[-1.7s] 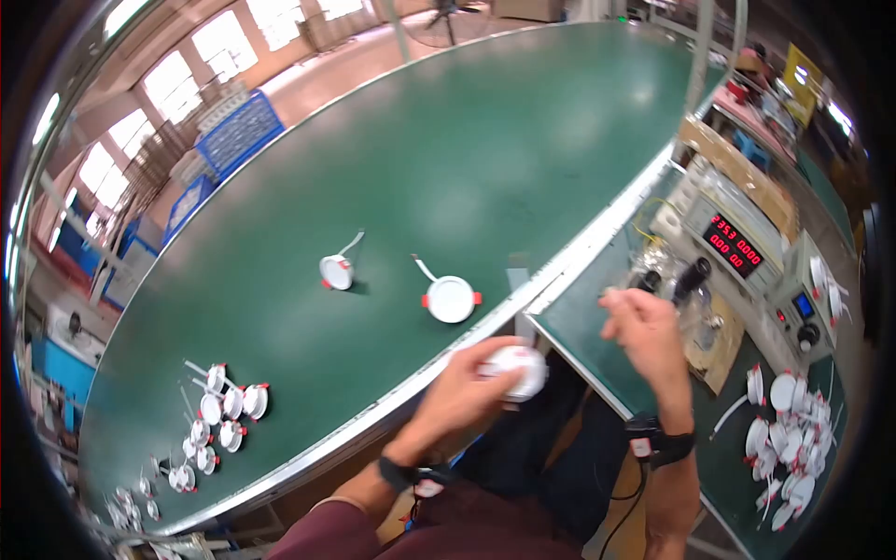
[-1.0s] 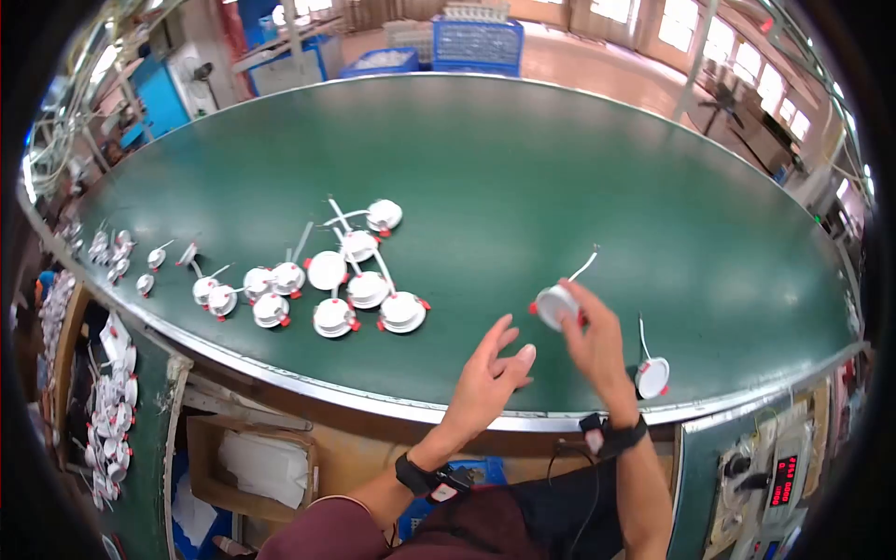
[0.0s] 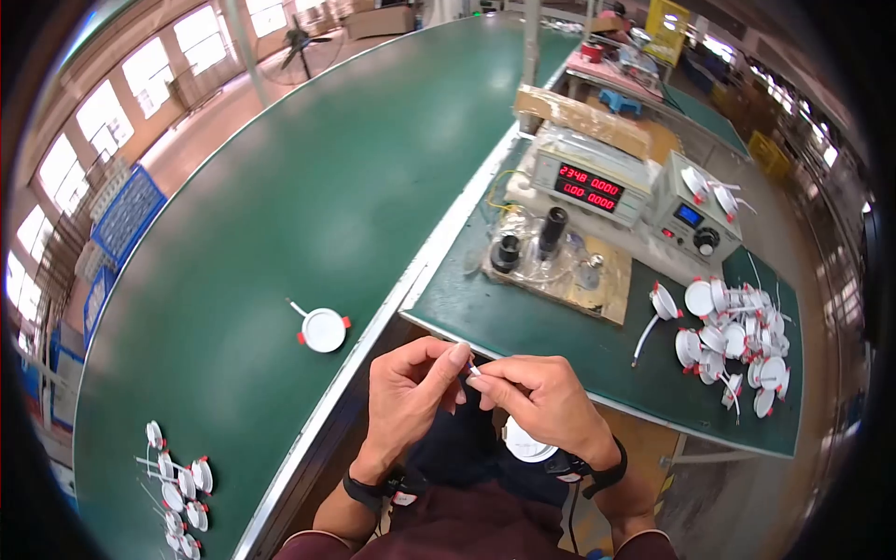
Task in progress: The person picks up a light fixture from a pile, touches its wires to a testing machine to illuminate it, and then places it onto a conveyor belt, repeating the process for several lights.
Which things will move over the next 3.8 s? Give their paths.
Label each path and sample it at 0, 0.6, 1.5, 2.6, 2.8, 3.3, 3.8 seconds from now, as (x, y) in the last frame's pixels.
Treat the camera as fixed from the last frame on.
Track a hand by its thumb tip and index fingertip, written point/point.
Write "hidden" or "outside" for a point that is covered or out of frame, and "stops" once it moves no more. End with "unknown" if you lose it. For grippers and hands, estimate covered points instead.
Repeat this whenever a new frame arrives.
white round downlight with red clips: (529, 438) (584, 389) (613, 328) (617, 332) (617, 331) (617, 330) (607, 332)
left hand: (457, 350)/(468, 362) (580, 408)/(589, 381) (620, 329)/(626, 318) (621, 329)/(624, 322) (621, 330)/(624, 322) (620, 329)/(625, 325) (608, 329)/(617, 326)
right hand: (479, 382)/(476, 380) (586, 312)/(573, 322) (601, 277)/(602, 282) (601, 278)/(602, 282) (601, 279)/(602, 282) (601, 280)/(602, 282) (594, 270)/(592, 281)

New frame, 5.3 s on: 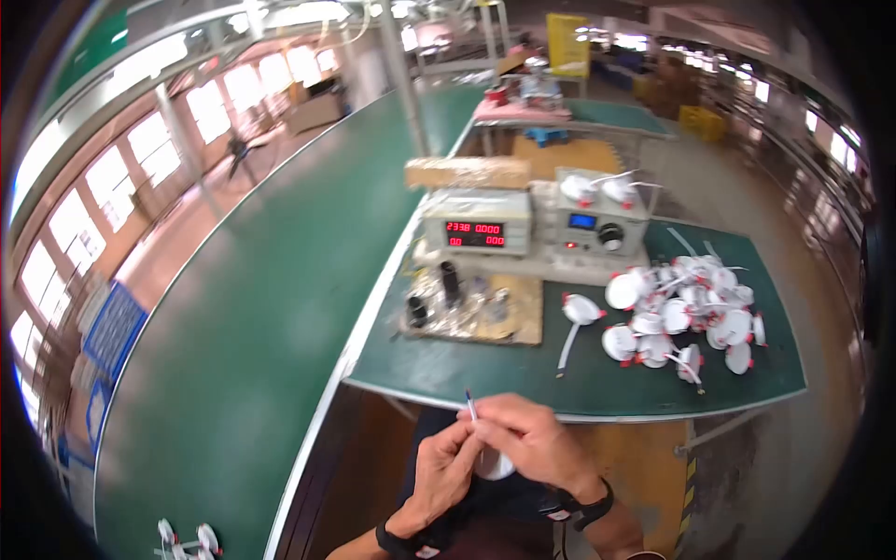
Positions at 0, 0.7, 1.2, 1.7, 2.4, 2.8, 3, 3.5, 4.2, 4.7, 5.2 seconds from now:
white round downlight with red clips: (493, 459) (545, 474) (472, 455) (508, 378) (485, 317) (488, 313) (488, 311) (479, 310) (225, 454) stops
white round downlight with red clips: (581, 309) (581, 309) (581, 309) (581, 309) (581, 309) (581, 309) (581, 309) (581, 309) (585, 330) (533, 399) (504, 410)
left hand: (478, 430)/(488, 427) (503, 405)/(503, 407) (509, 460)/(526, 431) (526, 381)/(536, 366) (522, 343)/(534, 329) (522, 342)/(534, 330) (522, 341)/(534, 330) (510, 343)/(522, 335) (297, 393)/(279, 380) (491, 335)/(499, 335) (457, 349)/(471, 361)
right hand: (484, 423)/(476, 405) (524, 427)/(520, 422) (487, 381)/(483, 396) (507, 325)/(515, 337) (507, 310)/(514, 318) (507, 310)/(514, 319) (506, 309)/(514, 318) (504, 306)/(514, 318) (545, 348)/(548, 342) (509, 369)/(511, 366) (490, 368)/(490, 375)

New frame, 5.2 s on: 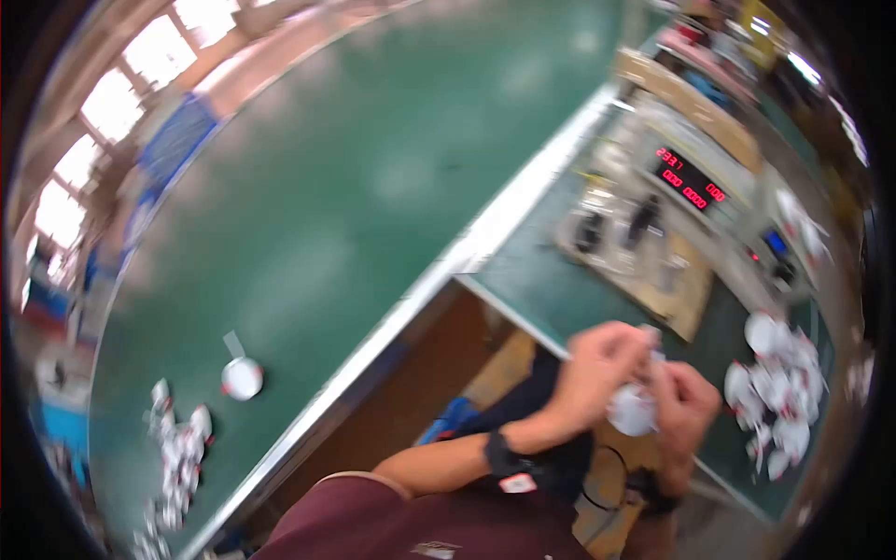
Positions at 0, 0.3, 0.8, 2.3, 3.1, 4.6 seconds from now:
white round downlight with red clips: (633, 409) (638, 415) (650, 411) (672, 362) (303, 318) (285, 325)
white round downlight with red clips: (780, 337) (780, 337) (780, 337) (780, 337) (785, 343) (654, 400)
left hand: (650, 335)/(650, 351) (653, 342)/(656, 350) (660, 408)/(671, 378) (684, 363)/(692, 345) (308, 291)/(274, 285) (664, 410)/(677, 379)
right hand: (660, 368)/(652, 373) (660, 372)/(653, 369) (704, 342)/(684, 348) (682, 290)/(677, 298) (800, 343)/(804, 337) (686, 322)/(676, 334)

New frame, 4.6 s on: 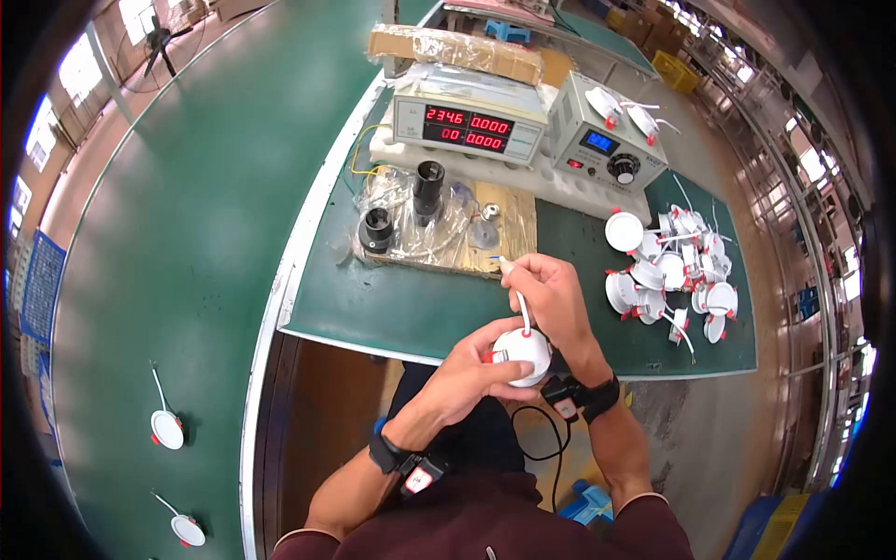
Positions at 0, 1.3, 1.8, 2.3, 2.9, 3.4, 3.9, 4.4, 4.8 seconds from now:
white round downlight with red clips: (521, 356) (513, 307) (164, 445) (168, 460) stops
white round downlight with red clips: (624, 231) (624, 231) (628, 224) (631, 218) (491, 382) (504, 392) (520, 403) (509, 380) (515, 380)
left hand: (529, 367)/(533, 327) (521, 310)/(517, 285) (179, 447)/(171, 457) (292, 404)/(267, 376) (490, 368)/(502, 349) (477, 350)/(477, 334) (471, 347)/(472, 350) (501, 377)/(502, 340) (527, 386)/(536, 360)
right hand: (508, 271)/(505, 287) (506, 231)/(508, 245) (617, 220)/(627, 191) (622, 229)/(633, 202) (527, 378)/(517, 320) (504, 357)/(488, 349) (509, 353)/(493, 356) (525, 304)/(505, 324) (512, 279)/(498, 303)

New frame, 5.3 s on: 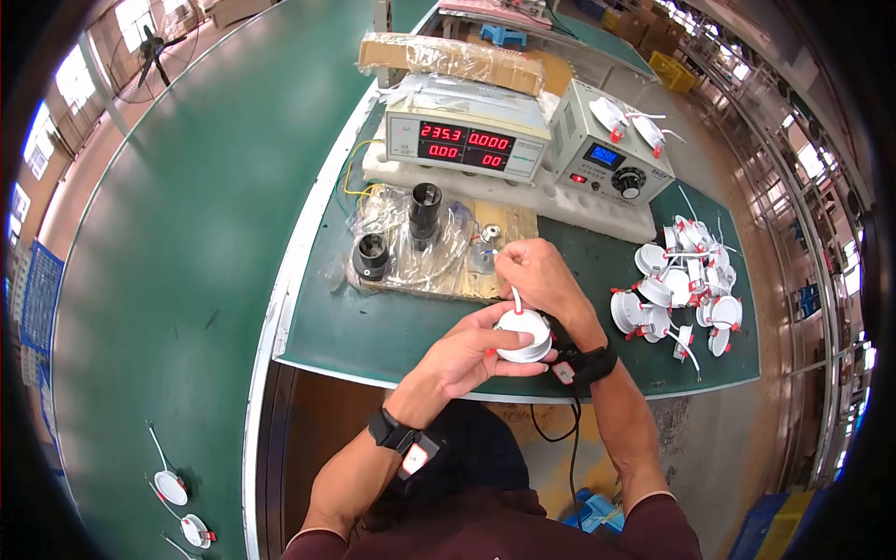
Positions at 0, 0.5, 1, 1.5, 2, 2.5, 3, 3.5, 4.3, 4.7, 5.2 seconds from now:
white round downlight with red clips: (521, 336) (524, 335) (528, 336) (187, 455) (162, 466) stops
white round downlight with red clips: (626, 311) (626, 311) (626, 311) (605, 309) (501, 360) (493, 443) (463, 446) (503, 373) (502, 329) (521, 365) (507, 330)
left hand: (528, 339)/(540, 310) (533, 335)/(538, 308) (532, 336)/(533, 313) (169, 445)/(153, 445) (393, 413)/(380, 382) (445, 386)/(445, 381) (440, 407)/(454, 401) (513, 391)/(515, 346) (505, 335)/(515, 308) (514, 374)/(535, 334) (503, 334)/(514, 307)
right hand: (500, 263)/(507, 279) (502, 264)/(507, 281) (500, 262)/(507, 274) (568, 347)/(598, 315) (517, 319)/(514, 312) (469, 403)/(471, 413) (458, 386)/(449, 405) (499, 293)/(504, 318) (492, 258)/(501, 278) (510, 266)/(501, 290) (491, 258)/(505, 276)

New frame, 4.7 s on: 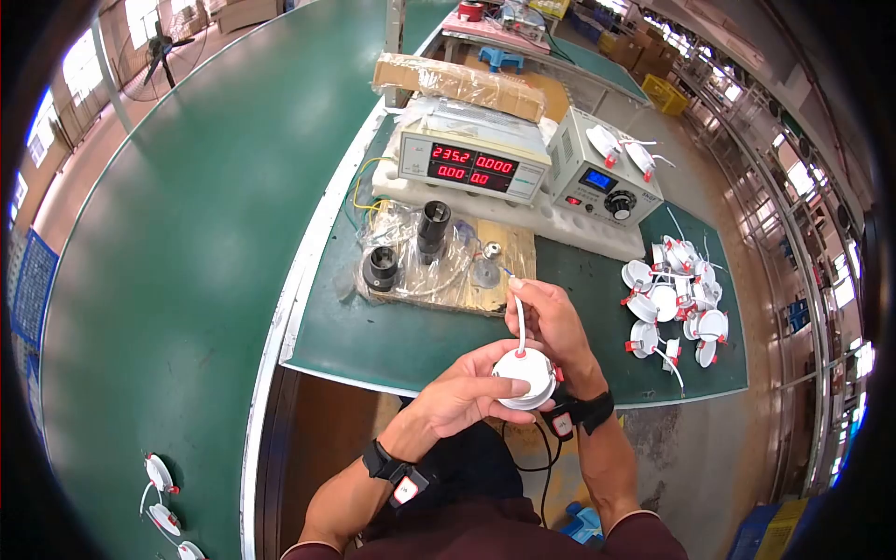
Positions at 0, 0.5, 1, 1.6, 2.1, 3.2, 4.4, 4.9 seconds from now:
white round downlight with red clips: (524, 378) (505, 345) (506, 345) (499, 365) (522, 403) (521, 348) (514, 339) (515, 339)
left hand: (523, 384)/(540, 347) (510, 347)/(518, 322) (511, 346)/(519, 323) (510, 374)/(509, 340) (534, 412)/(536, 371) (529, 351)/(537, 325) (523, 334)/(534, 318) (521, 336)/(534, 320)
right hand: (516, 283)/(507, 306) (496, 276)/(508, 293) (495, 277)/(506, 292) (526, 280)/(520, 313) (528, 304)/(509, 321) (502, 276)/(515, 289) (501, 277)/(508, 283) (502, 278)/(509, 283)

